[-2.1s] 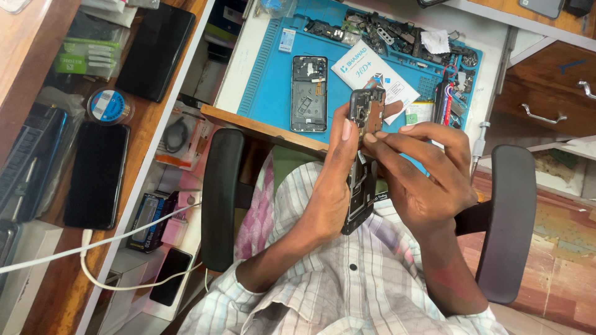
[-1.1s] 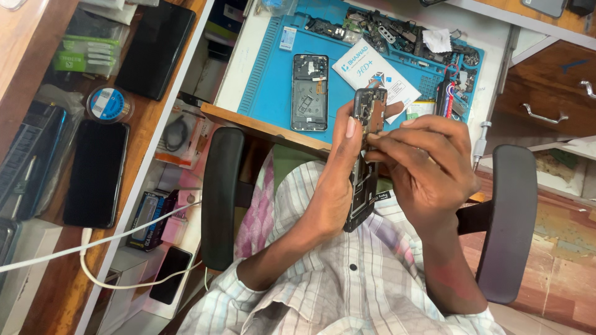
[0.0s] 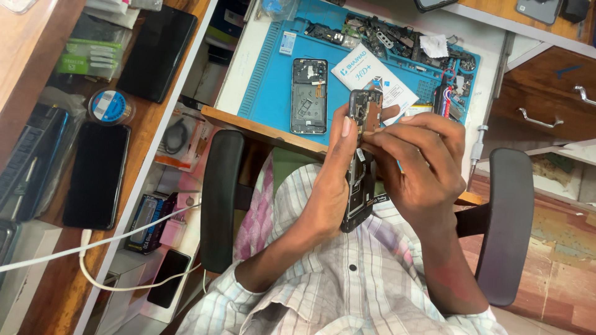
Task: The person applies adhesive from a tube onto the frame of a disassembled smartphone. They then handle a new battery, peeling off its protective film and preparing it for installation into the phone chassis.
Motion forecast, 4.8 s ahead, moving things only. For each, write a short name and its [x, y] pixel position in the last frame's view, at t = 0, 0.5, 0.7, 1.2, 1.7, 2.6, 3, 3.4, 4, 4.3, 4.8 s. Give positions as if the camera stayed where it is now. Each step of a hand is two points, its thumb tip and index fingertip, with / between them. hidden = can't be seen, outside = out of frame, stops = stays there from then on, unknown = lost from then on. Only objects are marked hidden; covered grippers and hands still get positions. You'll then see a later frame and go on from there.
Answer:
opened smartphone with exposed circuit board: [360, 161] [362, 162] [362, 162] [362, 159] [361, 161] [359, 159] [373, 160] [376, 160] [376, 163] [376, 164] [377, 172]
left hand: [343, 122]/[371, 100] [344, 123]/[374, 101] [342, 123]/[373, 100] [344, 127]/[365, 91] [338, 127]/[372, 98] [324, 122]/[367, 108] [331, 125]/[390, 130] [334, 133]/[376, 120] [336, 138]/[374, 129] [338, 139]/[378, 129] [361, 148]/[385, 123]
right hand: [369, 141]/[377, 136] [370, 146]/[377, 138] [369, 147]/[374, 139] [364, 149]/[371, 138] [363, 148]/[372, 139] [368, 145]/[383, 122] [363, 197]/[452, 96] [360, 186]/[422, 93] [364, 173]/[403, 109] [366, 164]/[396, 113] [378, 164]/[383, 124]

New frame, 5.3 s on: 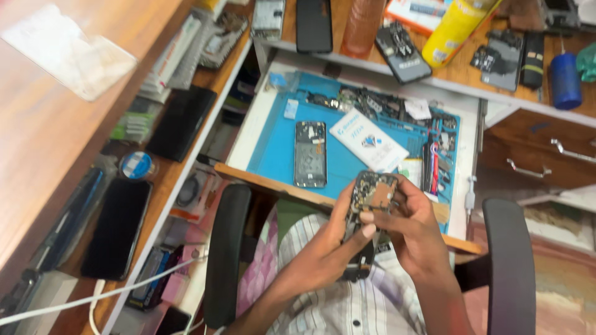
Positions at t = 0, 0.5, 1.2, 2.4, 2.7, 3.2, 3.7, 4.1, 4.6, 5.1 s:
opened smartphone with exposed circuit board: [367, 225] [357, 225] [335, 226] [328, 201] [323, 202] [315, 200] [313, 199] [317, 205] [319, 205] [329, 207]
silver phone battery with yellow edges: [412, 182] [412, 182] [412, 182] [412, 182] [412, 182] [412, 182] [402, 173] [403, 175] [400, 177] [419, 186]
left hand: [372, 227]/[363, 177] [356, 225]/[347, 179] [333, 218]/[321, 183] [329, 210]/[313, 175] [328, 201]/[309, 162] [319, 197]/[293, 151] [323, 201]/[287, 147] [327, 205]/[294, 152] [324, 208]/[293, 152] [335, 209]/[306, 152]
right hand: [370, 216]/[377, 178] [361, 218]/[395, 159] [345, 239]/[353, 207] [335, 228]/[346, 203] [340, 225]/[350, 211] [368, 197]/[369, 180] [392, 181]/[412, 169] [391, 182]/[405, 180] [407, 174]/[412, 177] [447, 175]/[427, 167]

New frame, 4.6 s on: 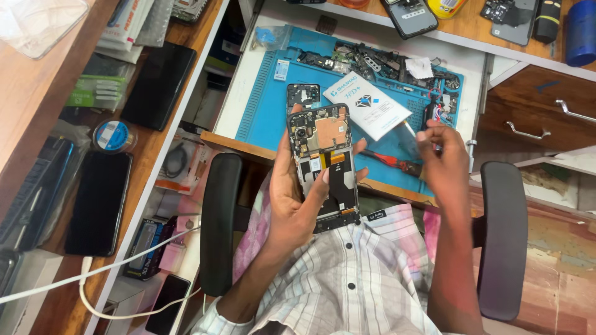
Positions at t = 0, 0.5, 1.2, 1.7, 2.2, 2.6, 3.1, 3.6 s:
opened smartphone with exposed circuit board: [324, 167] [335, 170] [350, 174] [360, 179] [359, 178] [359, 179] [360, 175] [354, 172]
silver phone battery with yellow edges: [412, 140] [432, 149] [415, 153] [411, 166] [383, 191] [385, 197] [375, 198] [368, 193]
left hand: [330, 170]/[296, 109] [342, 171]/[311, 109] [358, 191]/[326, 118] [387, 222]/[325, 115] [380, 219]/[321, 115] [354, 203]/[337, 113] [356, 181]/[331, 117] [347, 172]/[326, 113]
right hand: [419, 138]/[425, 140] [464, 137]/[443, 129] [421, 145]/[435, 116] [408, 162]/[438, 131] [378, 197]/[394, 156] [383, 203]/[395, 164] [379, 204]/[383, 164] [374, 191]/[383, 153]

